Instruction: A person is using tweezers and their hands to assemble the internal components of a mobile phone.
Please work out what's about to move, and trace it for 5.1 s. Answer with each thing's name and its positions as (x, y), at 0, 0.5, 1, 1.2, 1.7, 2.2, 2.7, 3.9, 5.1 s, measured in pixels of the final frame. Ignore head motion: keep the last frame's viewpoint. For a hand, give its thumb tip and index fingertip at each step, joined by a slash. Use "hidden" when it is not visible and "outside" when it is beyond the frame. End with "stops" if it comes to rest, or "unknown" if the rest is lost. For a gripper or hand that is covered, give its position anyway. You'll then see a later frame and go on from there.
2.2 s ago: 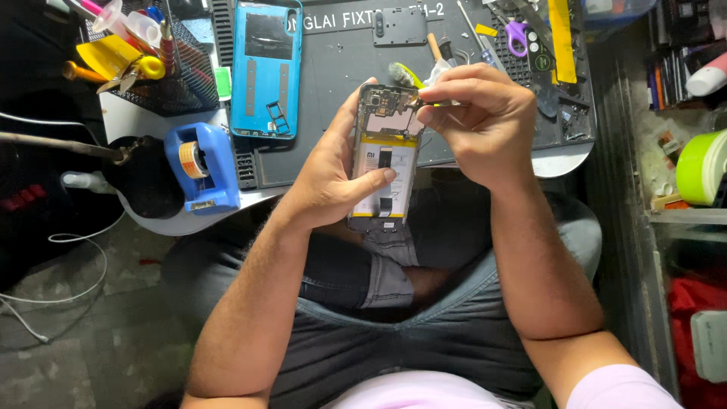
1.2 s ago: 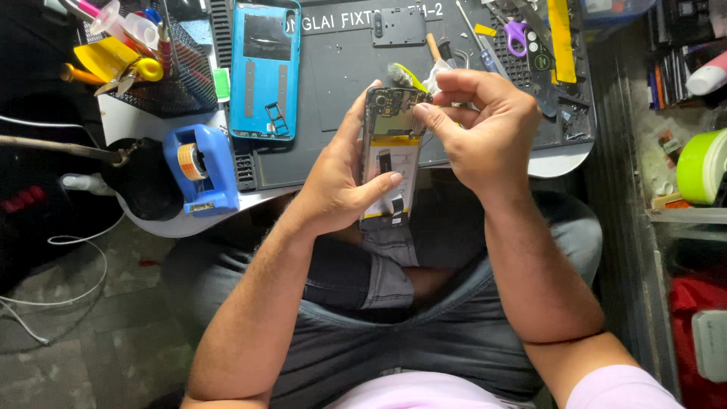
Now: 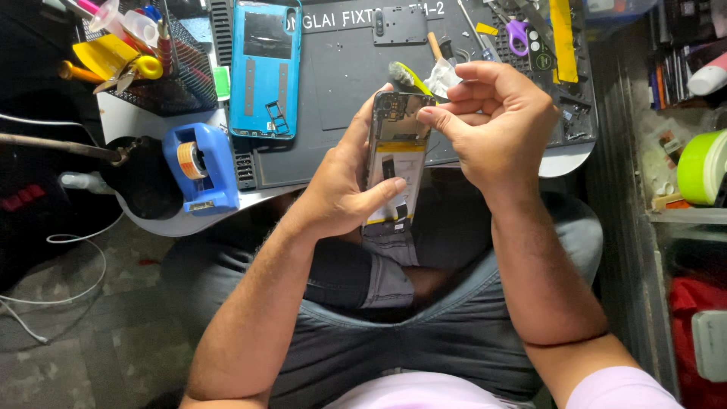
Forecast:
opened smartphone with exposed battery: (395, 161) (383, 163) (373, 163) (375, 165) (373, 181) (373, 181) (370, 183) (383, 184) (383, 158)
left hand: (405, 177)/(387, 89) (373, 132)/(380, 101) (368, 132)/(367, 102) (375, 133)/(370, 108) (363, 129)/(363, 124) (366, 136)/(366, 128) (360, 143)/(363, 134) (346, 146)/(363, 124) (357, 136)/(353, 103)
right hand: (417, 114)/(455, 73) (407, 107)/(412, 90) (404, 117)/(397, 101) (401, 118)/(398, 110) (382, 141)/(381, 138) (389, 144)/(386, 142) (386, 152)/(385, 149) (409, 128)/(408, 125) (377, 160)/(378, 95)

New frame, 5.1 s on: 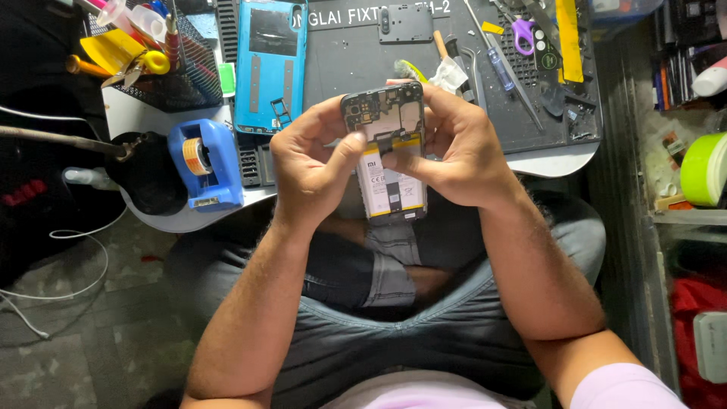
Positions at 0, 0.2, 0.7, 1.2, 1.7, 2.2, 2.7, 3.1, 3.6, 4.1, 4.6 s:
opened smartphone with exposed battery: (389, 156) (389, 157) (389, 159) (388, 160) (386, 158) (386, 160) (385, 162) (387, 163) (389, 131) (397, 149) (394, 144)
left hand: (363, 133)/(359, 100) (376, 142)/(363, 103) (385, 145)/(370, 108) (374, 147)/(366, 110) (371, 148)/(361, 109) (371, 147)/(358, 111) (373, 147)/(358, 115) (372, 147)/(357, 117) (337, 158)/(305, 101) (379, 150)/(369, 144) (359, 131)/(354, 135)
right hand: (383, 158)/(384, 92) (383, 162)/(382, 92) (395, 144)/(396, 88) (401, 149)/(394, 89) (396, 148)/(390, 85) (391, 143)/(383, 88) (387, 144)/(384, 119) (383, 146)/(381, 132) (416, 180)/(395, 111) (435, 191)/(417, 98) (427, 162)/(421, 137)

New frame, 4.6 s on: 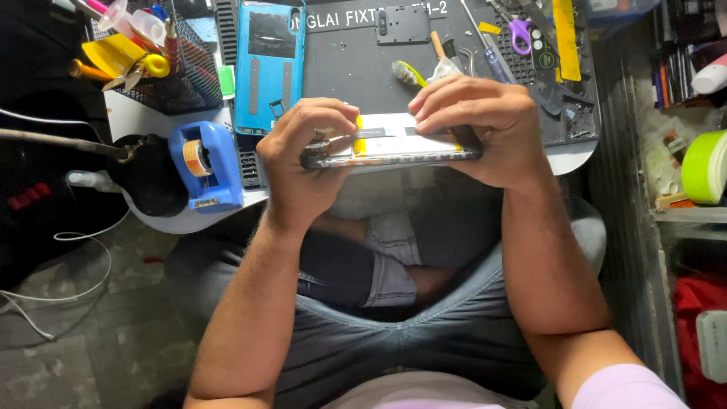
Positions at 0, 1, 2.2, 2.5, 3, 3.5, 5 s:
opened smartphone with exposed battery: (391, 143) (397, 152) (376, 165) (381, 175) (379, 175) (379, 179) (361, 129)
left hand: (357, 130)/(351, 134) (366, 139)/(355, 153) (361, 131)/(367, 97) (380, 134)/(380, 110) (377, 131)/(380, 110) (379, 138)/(382, 115) (297, 119)/(308, 59)
right hand: (424, 161)/(418, 135) (422, 169)/(402, 145) (407, 129)/(405, 100) (397, 134)/(397, 120) (397, 135)/(396, 123) (392, 147)/(395, 129) (379, 193)/(381, 99)

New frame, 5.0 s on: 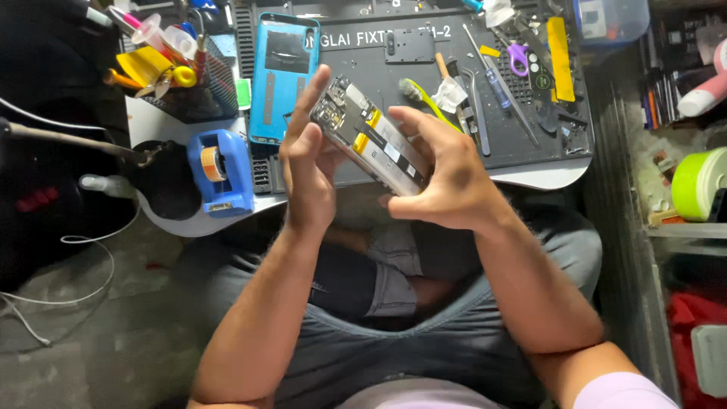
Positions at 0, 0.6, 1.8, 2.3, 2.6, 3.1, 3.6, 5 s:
opened smartphone with exposed battery: (373, 139) (344, 173) (370, 188) (366, 189) stops
left hand: (315, 127)/(325, 74) (306, 153)/(310, 113) (373, 150)/(380, 134) (374, 159)/(379, 140) (379, 160)/(384, 140) (385, 159)/(385, 141) (387, 160)/(384, 142) (388, 172)/(389, 154)
right hand: (387, 200)/(391, 112) (356, 236)/(358, 135) (392, 160)/(391, 156) (400, 157)/(392, 153) (396, 161)/(391, 154) (398, 161)/(392, 158) (398, 160)/(392, 157) (396, 179)/(397, 166)

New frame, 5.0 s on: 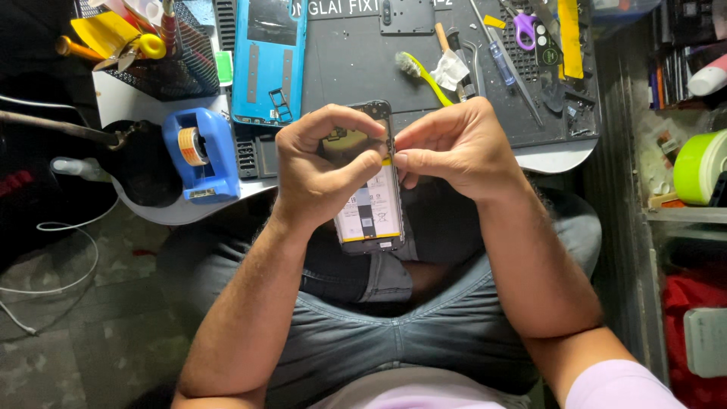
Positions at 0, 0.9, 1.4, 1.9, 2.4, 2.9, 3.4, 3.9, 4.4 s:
opened smartphone with exposed battery: (363, 180) (365, 180) (366, 180) (366, 180) (366, 159) (367, 140) (373, 182) (370, 188) (367, 191)
left hand: (385, 155)/(386, 136) (386, 153)/(386, 137) (392, 157)/(384, 141) (395, 153)/(388, 144) (335, 133)/(355, 95) (337, 133)/(340, 79) (371, 122)/(365, 99) (376, 132)/(372, 108) (380, 149)/(389, 118)
right hand: (393, 163)/(394, 148) (396, 159)/(397, 147) (401, 158)/(395, 147) (394, 153)/(393, 149) (384, 160)/(368, 124) (359, 205)/(364, 97) (394, 145)/(389, 136) (391, 149)/(393, 142) (394, 154)/(395, 134)

